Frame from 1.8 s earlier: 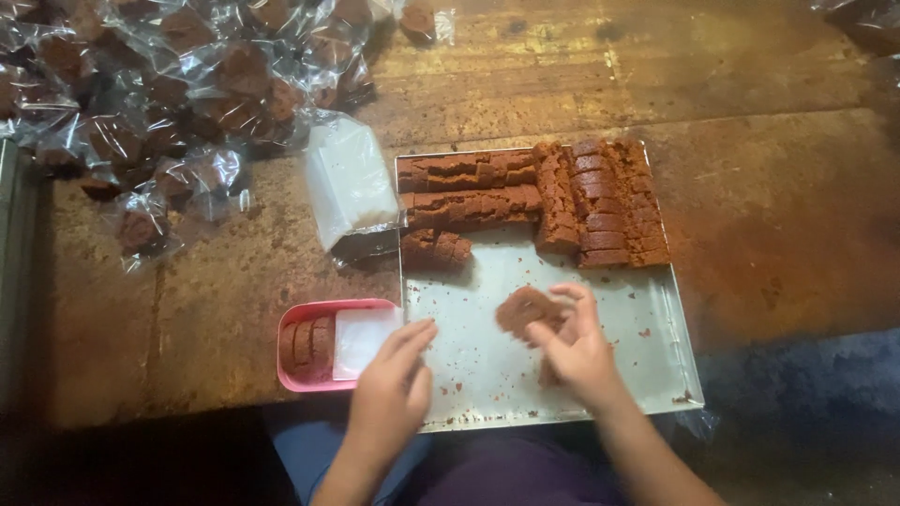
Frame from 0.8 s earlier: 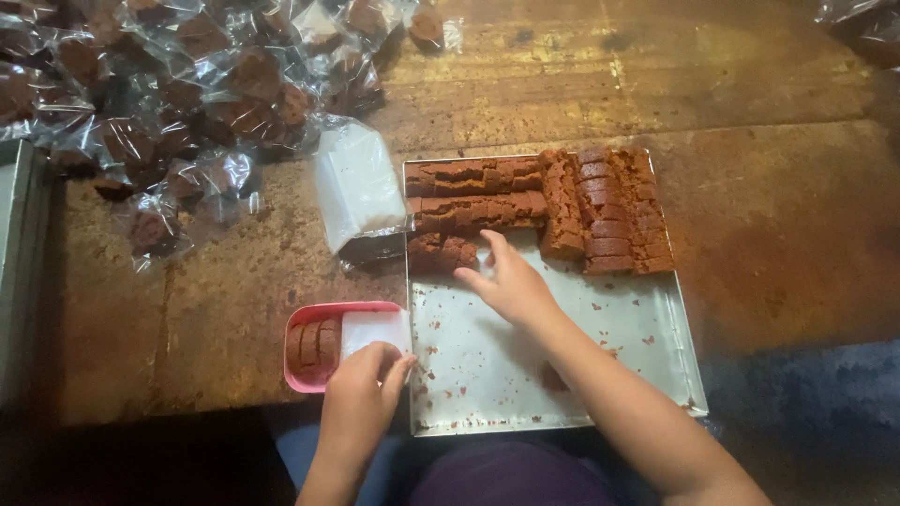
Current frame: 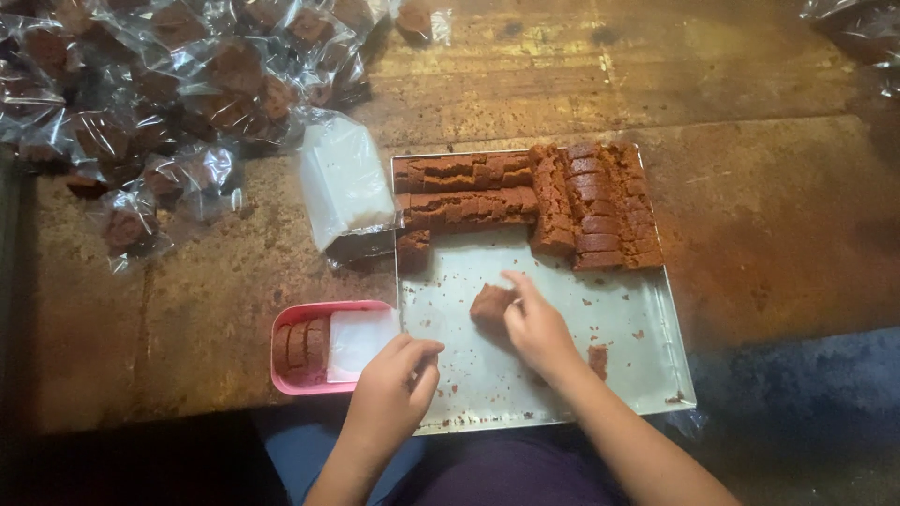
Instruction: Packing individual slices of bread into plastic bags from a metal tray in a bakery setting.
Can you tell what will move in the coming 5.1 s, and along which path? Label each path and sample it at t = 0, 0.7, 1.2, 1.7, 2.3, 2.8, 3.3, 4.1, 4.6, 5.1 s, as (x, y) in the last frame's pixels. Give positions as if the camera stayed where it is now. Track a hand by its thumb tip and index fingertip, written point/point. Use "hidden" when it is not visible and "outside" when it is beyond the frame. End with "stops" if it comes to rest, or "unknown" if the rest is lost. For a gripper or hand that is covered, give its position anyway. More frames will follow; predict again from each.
brown bread slice: (498, 308) (480, 316) (485, 355) hidden hidden hidden hidden hidden hidden hidden
brown bread slice: (484, 304) (472, 309) (462, 314) (455, 315) (441, 341) hidden hidden hidden hidden hidden
brown bread slice: (420, 249) (420, 249) (420, 249) (420, 249) (420, 249) (420, 251) (443, 304) hidden hidden hidden
brown bread slice: (404, 250) (404, 250) (404, 250) (404, 250) (404, 250) (404, 250) (404, 250) (426, 248) (439, 247) (439, 343)
small clear plastic bag: (419, 351) (424, 346) (483, 355) hidden hidden hidden hidden hidden hidden hidden
small clear plastic bag: hidden hidden hidden (367, 340) (413, 318) hidden hidden hidden hidden hidden
small clear plastic bag: hidden hidden hidden hidden hidden hidden hidden (363, 340) (366, 340) (430, 329)
left hand: (429, 367)/(441, 353) (417, 370)/(436, 332) (471, 408)/(496, 388) (381, 360)/(385, 354) (418, 360)/(422, 325) (395, 370)/(382, 379) (385, 365)/(404, 331) (404, 358)/(390, 342) (376, 358)/(387, 353) (421, 346)/(431, 314)
right hand: (510, 307)/(503, 274) (498, 337)/(506, 309) (486, 359)/(454, 329) (449, 324)/(446, 303) (429, 361)/(429, 317) (416, 279)/(421, 237) (442, 311)/(444, 291) (446, 284)/(385, 242) (431, 257)/(449, 239) (441, 366)/(432, 310)

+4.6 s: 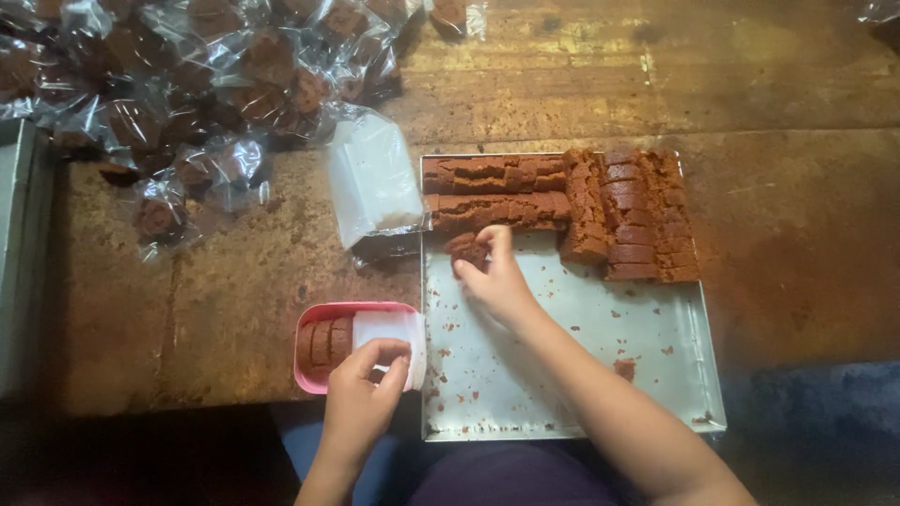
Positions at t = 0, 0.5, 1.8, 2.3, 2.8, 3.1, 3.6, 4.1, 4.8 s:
brown bread slice: (467, 252) (467, 354) hidden hidden hidden hidden hidden hidden hidden
brown bread slice: (480, 211) (480, 211) (478, 265) (449, 303) (446, 303) (437, 302) (432, 303) (447, 304) (478, 327)
brown bread slice: (525, 209) (525, 209) (532, 236) (535, 246) stops
brown bread slice: (509, 209) (509, 209) (513, 237) (517, 250) stops
brown bread slice: (494, 209) (494, 209) (496, 239) (499, 254) stops
small clear plastic bag: (391, 344) (459, 339) hidden hidden hidden hidden hidden hidden hidden
small clear plastic bag: hidden hidden (390, 344) (394, 344) (393, 344) (393, 343) (391, 345) (391, 345) (404, 332)
left hand: (400, 363)/(411, 358) (448, 356)/(461, 324) (418, 373)/(428, 367) (408, 378)/(429, 339) (400, 382)/(420, 341) (402, 379)/(423, 339) (398, 386)/(420, 345) (391, 379)/(411, 338) (412, 373)/(428, 331)
right hand: (460, 263)/(479, 245) (469, 378)/(461, 319) (486, 296)/(483, 267) (442, 367)/(455, 309) (448, 313)/(449, 299) (450, 313)/(437, 312) (449, 313)/(437, 311) (486, 327)/(442, 292) (494, 345)/(472, 312)

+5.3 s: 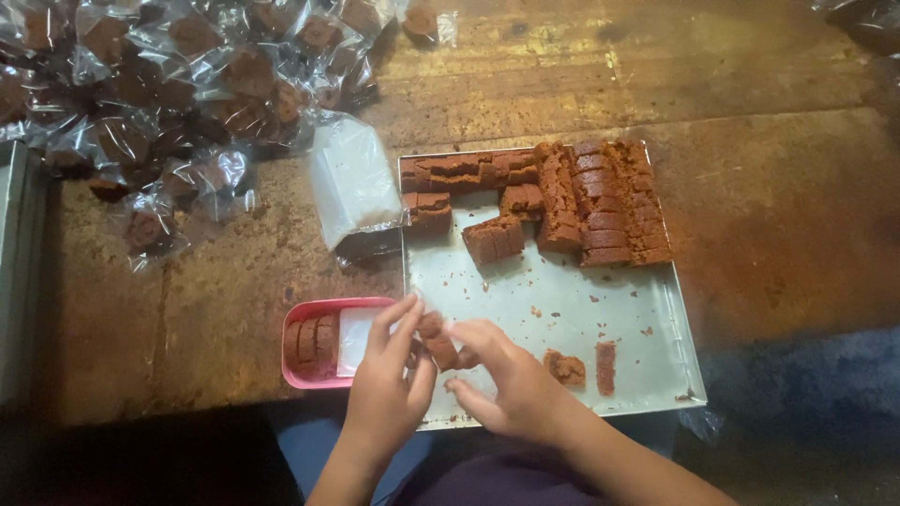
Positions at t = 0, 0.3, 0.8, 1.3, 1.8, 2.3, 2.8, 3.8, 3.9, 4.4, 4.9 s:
brown bread slice: (510, 236) (510, 236) (510, 236) (462, 305) (488, 319) (484, 329) (274, 170) stops
brown bread slice: (494, 240) (494, 240) (494, 240) (449, 303) (448, 365) (448, 365) (448, 369) (481, 340) (491, 362) hidden hidden
brown bread slice: (475, 245) (475, 245) (475, 245) (439, 307) hidden hidden hidden (438, 362) (437, 365) (436, 375) (476, 343)
small clear plastic bag: (426, 337) (450, 331) hidden hidden hidden hidden hidden hidden hidden hidden hidden
small clear plastic bag: hidden hidden hidden (374, 330) (415, 335) (482, 326) (274, 174) stops
small clear plastic bag: hidden hidden hidden hidden hidden hidden (378, 332) (479, 338) (488, 362) hidden hidden
left hand: (422, 354)/(420, 302) (451, 375)/(463, 344) (432, 359)/(443, 335) (399, 351)/(400, 360) (426, 362)/(436, 324) (486, 394)/(487, 361) (407, 356)/(394, 354) (480, 403)/(498, 375) (457, 383)/(467, 362) (389, 359)/(401, 333) (430, 366)/(438, 348)
right hand: (452, 385)/(446, 332) (464, 353)/(473, 342) (538, 349)/(498, 353) (476, 327)/(438, 316) (489, 340)/(506, 293) (472, 338)/(468, 309) (423, 407)/(448, 356) (468, 330)/(460, 303) (506, 348)/(460, 338) (441, 403)/(428, 349) (491, 372)/(466, 302)

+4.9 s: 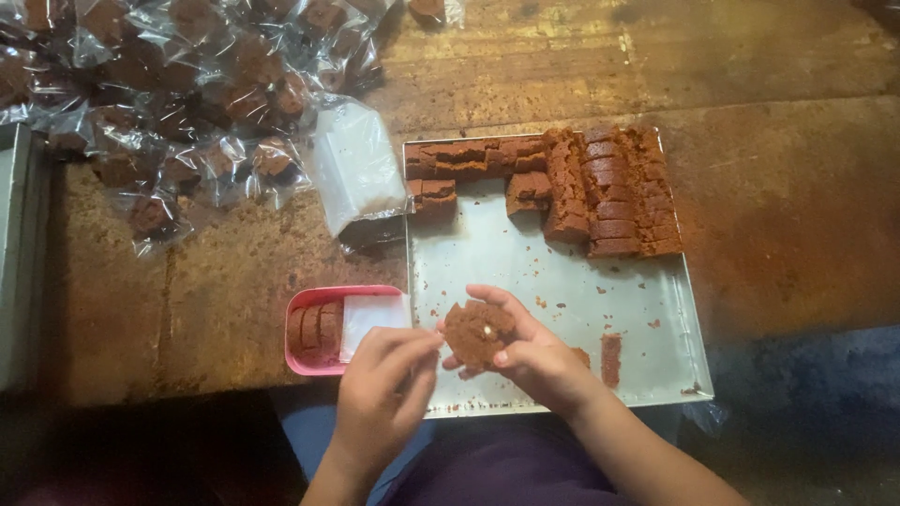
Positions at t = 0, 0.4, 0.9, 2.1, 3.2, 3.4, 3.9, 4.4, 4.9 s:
brown bread slice: (478, 335) (477, 335) (467, 352) (495, 301) (458, 337) (473, 341) (480, 335) (437, 352) hidden
small clear plastic bag: hidden hidden hidden (380, 329) (433, 307) (460, 330) (479, 324) (437, 347) hidden
left hand: (431, 358)/(439, 340) (480, 375)/(463, 349) (454, 381)/(445, 380) (383, 343)/(387, 341) (440, 353)/(444, 302) (463, 353)/(463, 313) (462, 368)/(482, 317) (409, 350)/(441, 304) (418, 335)/(381, 339)
right hand: (493, 364)/(469, 294) (472, 376)/(476, 312) (465, 387)/(466, 328) (498, 332)/(503, 289) (466, 364)/(460, 334) (470, 363)/(456, 336) (481, 317)/(473, 310) (485, 338)/(467, 316) (524, 220)/(526, 178)

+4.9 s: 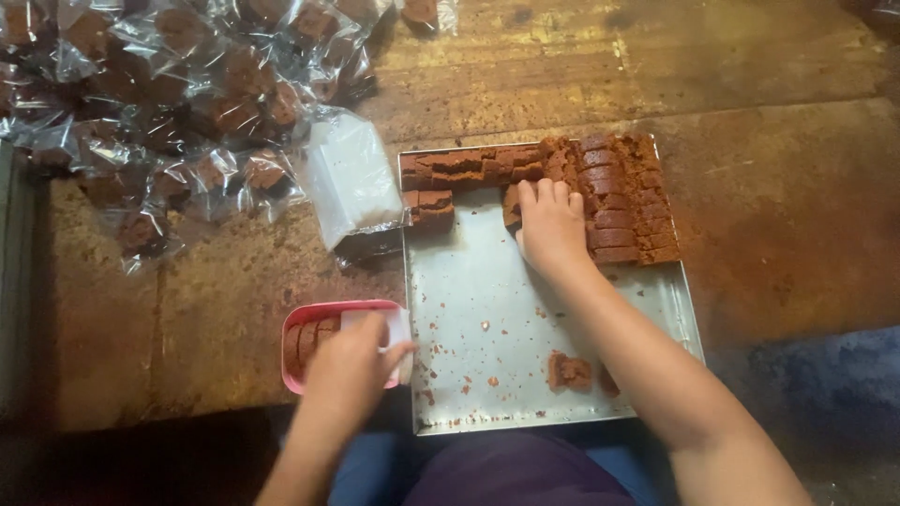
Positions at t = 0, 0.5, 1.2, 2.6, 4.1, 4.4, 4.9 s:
brown bread slice: (532, 204) (509, 228) (487, 292) (482, 365) hidden hidden hidden
brown bread slice: (513, 205) (488, 262) (456, 288) (456, 288) (449, 294) (470, 273) (472, 357)
small clear plastic bag: (377, 335) (376, 342) (404, 357) (464, 350) hidden hidden hidden
small clear plastic bag: hidden hidden hidden hidden (376, 339) (381, 342) (453, 342)
left hand: (419, 350)/(382, 355) (379, 370)/(395, 354) (402, 387)/(423, 367) (461, 379)/(469, 326) (411, 364)/(394, 376) (387, 369)/(400, 338) (439, 353)/(453, 320)
right hand: (523, 229)/(525, 187) (529, 247)/(504, 196) (491, 311)/(486, 260) (479, 384)/(482, 355) (489, 306)/(438, 278) (472, 282)/(490, 258) (473, 389)/(446, 335)

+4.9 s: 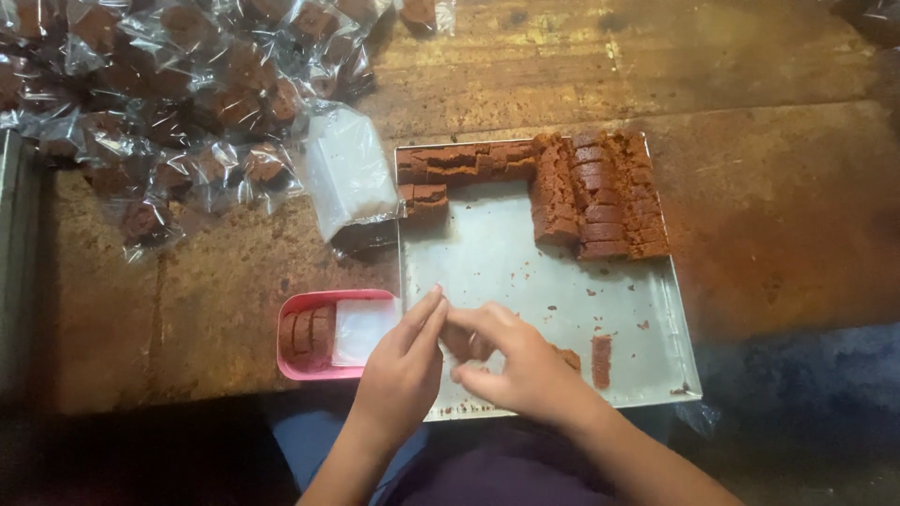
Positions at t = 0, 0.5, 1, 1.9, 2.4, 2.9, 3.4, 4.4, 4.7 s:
brown bread slice: (440, 201) (440, 201) (461, 201) (458, 297) hidden hidden hidden hidden hidden
brown bread slice: (425, 201) (425, 201) (425, 201) (425, 201) (425, 201) (440, 247) (439, 323) (432, 321) (448, 333)
small clear plastic bag: hidden (369, 329) (371, 327) (461, 300) hidden hidden hidden hidden hidden
small clear plastic bag: hidden hidden hidden hidden (370, 328) (371, 318) (396, 288) (404, 326) (427, 284)
left hand: (429, 336)/(442, 304) (390, 352)/(388, 337) (380, 350)/(384, 349) (473, 388)/(482, 359) (405, 359)/(387, 364) (402, 345)/(409, 323) (425, 334)/(422, 299) (420, 336)/(418, 291) (445, 344)/(444, 310)
right hand: (463, 373)/(436, 320) (459, 271)/(432, 248) (472, 203)/(475, 185) (470, 330)/(484, 281) (425, 226)/(419, 204) (460, 265)/(446, 221) (457, 350)/(439, 331) (475, 334)/(513, 351) (462, 346)/(445, 340)

